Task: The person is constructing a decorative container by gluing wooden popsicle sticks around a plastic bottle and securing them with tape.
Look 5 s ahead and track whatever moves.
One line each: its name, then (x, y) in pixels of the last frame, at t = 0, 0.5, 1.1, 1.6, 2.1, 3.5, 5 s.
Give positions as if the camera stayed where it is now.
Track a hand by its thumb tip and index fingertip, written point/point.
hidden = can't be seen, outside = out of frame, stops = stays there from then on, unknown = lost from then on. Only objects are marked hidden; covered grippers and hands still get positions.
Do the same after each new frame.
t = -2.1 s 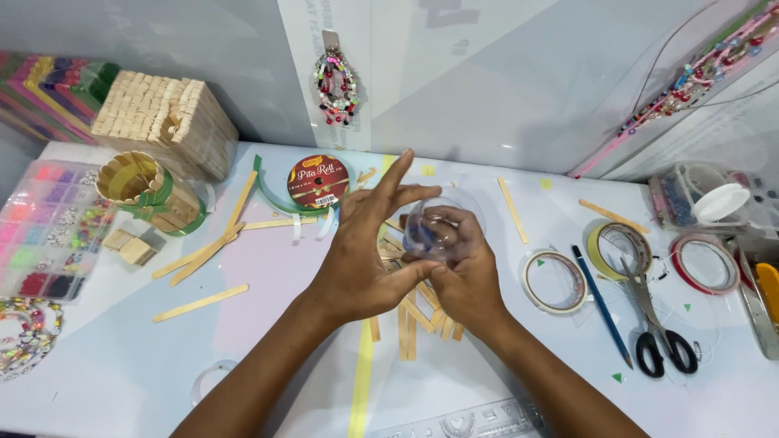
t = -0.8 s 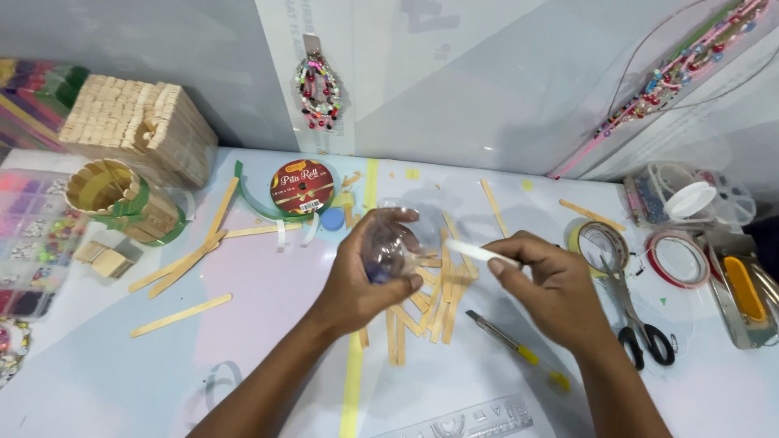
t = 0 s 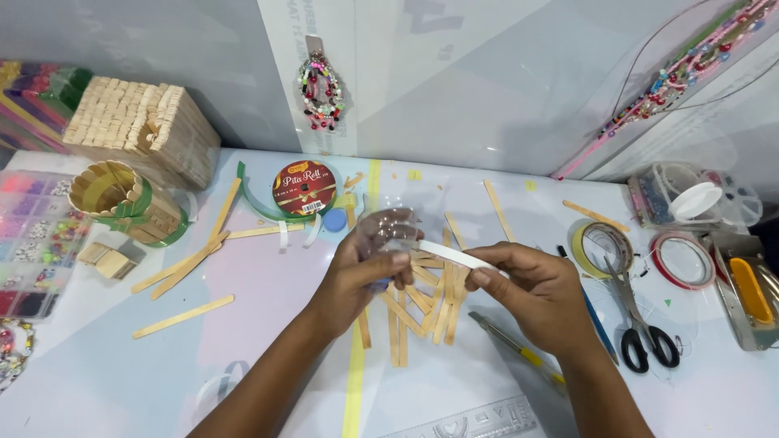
clear cut plastic bottle top: (391, 237) (396, 232) (395, 233) (400, 246) (409, 248) (400, 252) (417, 246)
white tape roll: (455, 257) (466, 244) (464, 235) (458, 249) (476, 265) (487, 269) (478, 269)
left hand: (404, 257)/(409, 214) (426, 260)/(401, 215) (422, 255)/(395, 217) (425, 260)/(401, 218) (440, 270)/(409, 221) (377, 225)/(445, 252) (411, 256)/(415, 223)
right hand: (475, 277)/(464, 256) (447, 275)/(453, 260) (435, 263)/(439, 259) (435, 274)/(445, 255) (451, 266)/(447, 258) (457, 274)/(459, 269) (444, 269)/(446, 267)

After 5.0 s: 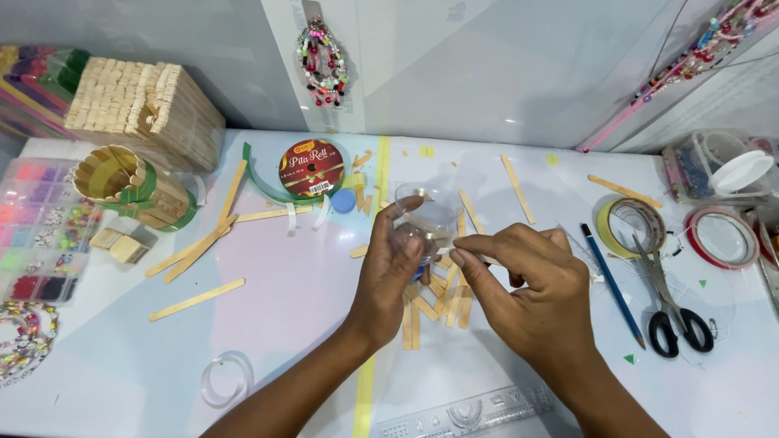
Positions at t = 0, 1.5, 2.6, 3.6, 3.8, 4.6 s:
white tape roll: (487, 258) (488, 265) (497, 263) (499, 262) (504, 261) (506, 260)
left hand: (418, 240)/(423, 204) (432, 257)/(420, 209) (409, 247)/(442, 221) (386, 242)/(451, 217) (398, 246)/(429, 198) (405, 236)/(444, 210)
right hand: (454, 253)/(456, 252) (457, 259)/(464, 236) (463, 252)/(465, 250) (465, 252)/(466, 248) (469, 250)/(472, 243) (474, 250)/(476, 243)

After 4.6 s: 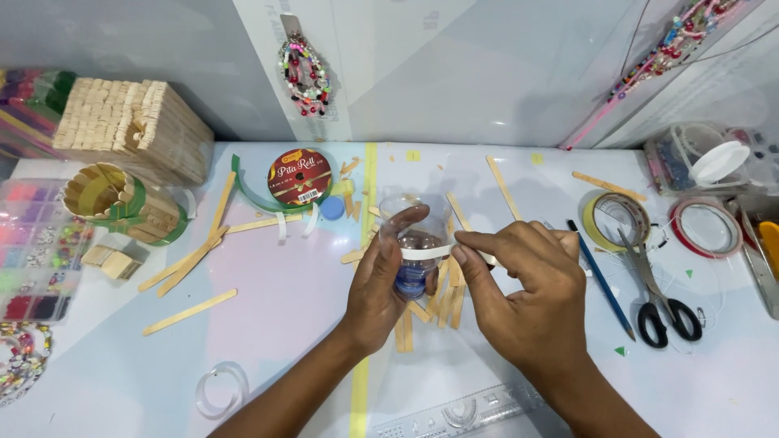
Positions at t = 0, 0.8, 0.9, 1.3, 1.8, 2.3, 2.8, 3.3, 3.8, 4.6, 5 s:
clear cut plastic bottle top: (414, 243) (416, 247) (415, 247) (410, 249) (407, 249) (407, 248) (402, 243) (407, 246) (409, 249) (411, 241) (395, 233)
white tape roll: (487, 257) (485, 258) (485, 258) (479, 262) (473, 264) (476, 266) (488, 270) (490, 263) (485, 263) (472, 259) (462, 260)
left hand: (389, 238)/(428, 211) (383, 240)/(436, 217) (381, 240)/(437, 218) (364, 227)/(439, 215) (359, 228)/(436, 212) (359, 226)/(436, 213) (358, 228)/(421, 210) (360, 226)/(430, 216) (363, 225)/(439, 220) (361, 230)/(411, 202) (411, 245)/(409, 212)
right hand: (456, 248)/(457, 242) (453, 250)/(453, 241) (453, 251)/(452, 241) (449, 252)/(446, 246) (446, 254)/(445, 247) (449, 255)/(444, 246) (457, 258)/(454, 252) (456, 251)/(454, 243) (454, 251)/(450, 244) (445, 250)/(441, 242) (432, 254)/(432, 244)

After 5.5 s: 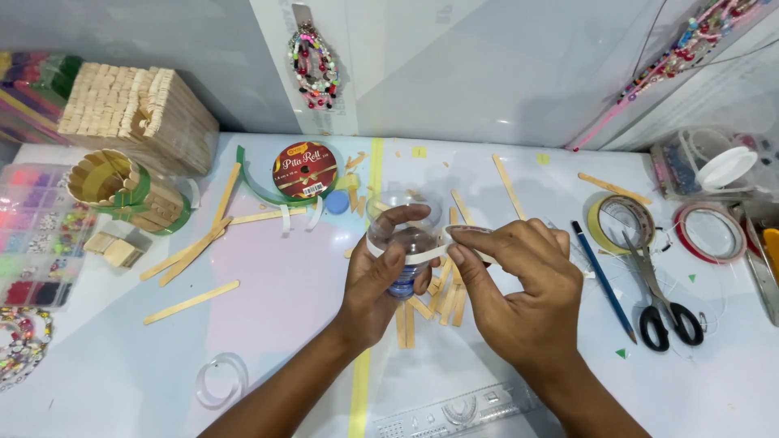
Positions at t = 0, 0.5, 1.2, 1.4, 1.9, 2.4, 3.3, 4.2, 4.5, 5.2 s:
clear cut plastic bottle top: (404, 241) (406, 243) (410, 244) (411, 245) (416, 246) (414, 227) (415, 238) stops
white tape roll: (477, 241) (482, 237) (482, 232) (480, 232) (481, 235) (478, 236) (486, 237) (487, 238) (489, 247) (501, 240)
left hand: (399, 248)/(425, 214) (383, 237)/(431, 216) (366, 221)/(437, 217) (366, 223)/(439, 217) (371, 223)/(439, 221) (417, 241)/(415, 198) (416, 245)/(428, 210) (389, 236)/(421, 215) (400, 233)/(419, 205) (395, 239)/(421, 205)
right hand: (452, 247)/(454, 236) (454, 244)/(455, 237) (455, 244)/(457, 232) (452, 245)/(453, 234) (454, 249)/(455, 235) (447, 243)/(449, 233) (461, 242)/(461, 231) (457, 247)/(458, 238) (465, 245)/(466, 237) (473, 241)/(475, 235)

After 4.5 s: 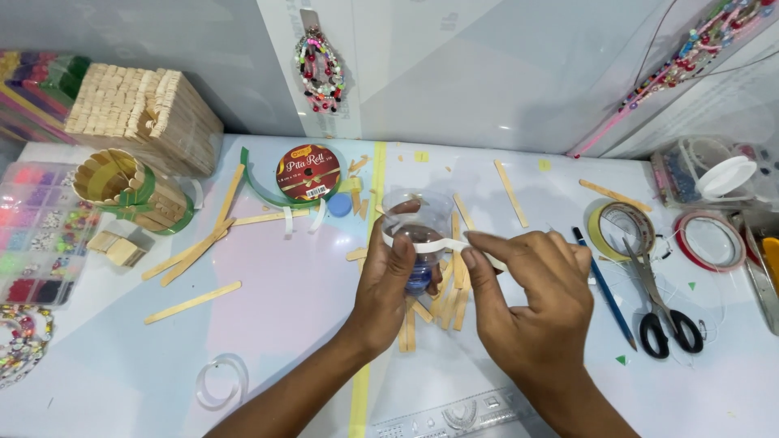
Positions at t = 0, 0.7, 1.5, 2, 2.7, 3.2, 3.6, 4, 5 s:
clear cut plastic bottle top: (416, 238) (420, 241) (434, 247) (413, 235) (411, 244) (407, 249) (403, 253) (401, 244) (395, 244)
white tape roll: (493, 251) (505, 243) (500, 242) (491, 245) (502, 266) (495, 249) (490, 239) (476, 231) (445, 238)
left hand: (404, 236)/(422, 208) (400, 241)/(425, 208) (392, 237)/(442, 211) (432, 259)/(416, 206) (415, 270)/(424, 214) (401, 269)/(435, 224) (395, 278)/(433, 234) (399, 269)/(433, 226) (386, 262)/(428, 213)
right hand: (469, 248)/(470, 240) (476, 244)/(479, 238) (473, 249)/(473, 238) (448, 257)/(455, 247) (468, 272)/(470, 260) (471, 274)/(468, 256) (464, 271)/(460, 257) (456, 268)/(467, 261) (513, 316)/(517, 296)

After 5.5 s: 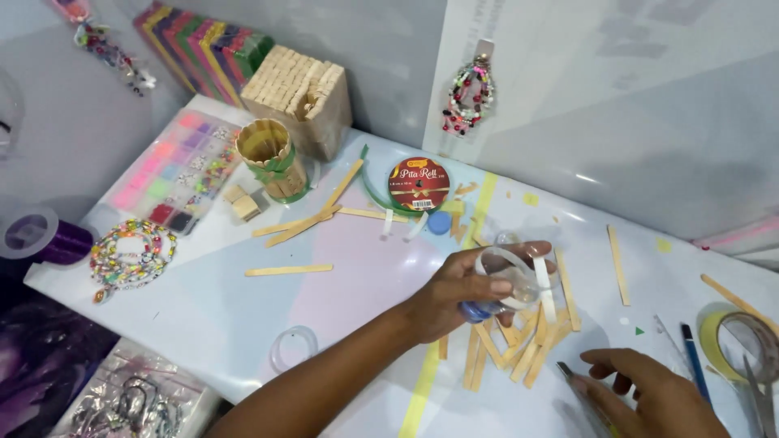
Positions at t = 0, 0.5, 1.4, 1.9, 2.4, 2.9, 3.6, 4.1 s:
clear cut plastic bottle top: (502, 277) (356, 208) (375, 252) (392, 278) (424, 288) (433, 292) (449, 310) (437, 312)
white tape roll: (544, 290) (421, 186) (444, 238) (452, 255) (479, 255) (481, 256) (495, 266) (482, 271)
black-handled scissors: (764, 420) (764, 420) (750, 369) (747, 358) (647, 372) (533, 388) (509, 374) (498, 369)
left hand: (505, 287)/(535, 258) (342, 214)/(384, 155) (342, 279)/(429, 204) (367, 324)/(449, 234) (408, 334)/(475, 244) (427, 336)/(481, 252) (447, 357)/(499, 266) (434, 357)/(489, 271)
right hand: (579, 378)/(586, 364) (696, 320)/(688, 305) unknown

